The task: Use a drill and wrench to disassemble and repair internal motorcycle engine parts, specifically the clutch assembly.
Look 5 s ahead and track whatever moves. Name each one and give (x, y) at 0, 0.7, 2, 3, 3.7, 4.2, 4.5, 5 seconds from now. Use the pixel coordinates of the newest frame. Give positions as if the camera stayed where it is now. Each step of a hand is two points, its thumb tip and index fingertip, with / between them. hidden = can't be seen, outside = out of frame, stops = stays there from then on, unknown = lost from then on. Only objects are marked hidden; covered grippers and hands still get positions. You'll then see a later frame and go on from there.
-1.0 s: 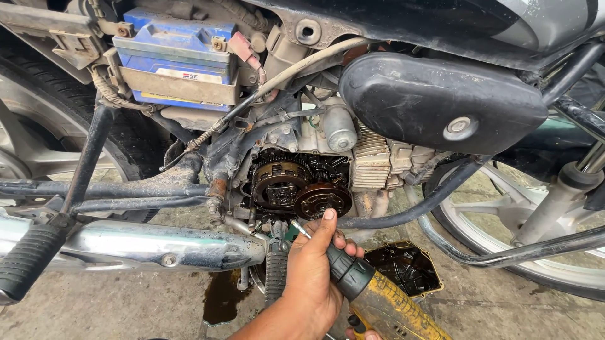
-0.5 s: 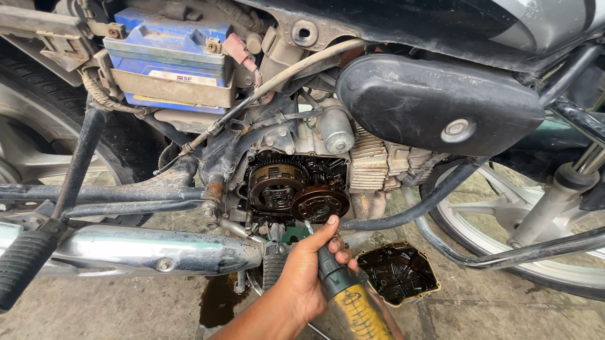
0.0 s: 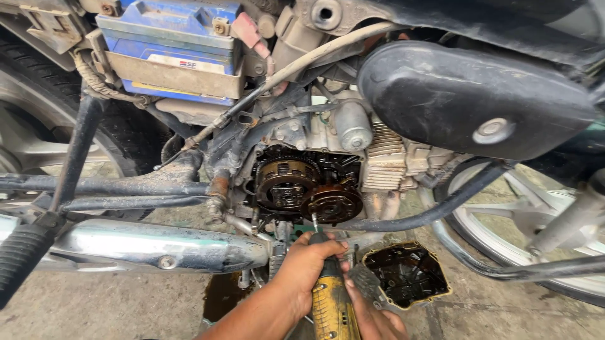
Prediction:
yellow and black cordless drill: (331, 297) (320, 290) (321, 302) (337, 313) (335, 308) (332, 301) stops
left hand: (346, 244)/(333, 238) (340, 262)/(319, 259) (347, 258)/(330, 246) (359, 275)/(340, 257) (354, 268)/(333, 252) (350, 266)/(335, 248) (350, 271)/(338, 256) (353, 272)/(333, 249)
right hand: (348, 316)/(357, 281) (344, 321)/(344, 293) (340, 318)/(345, 276) (347, 332)/(356, 286) (341, 324)/(357, 283) (342, 327)/(352, 281) (339, 328)/(351, 283) (339, 328)/(362, 286)

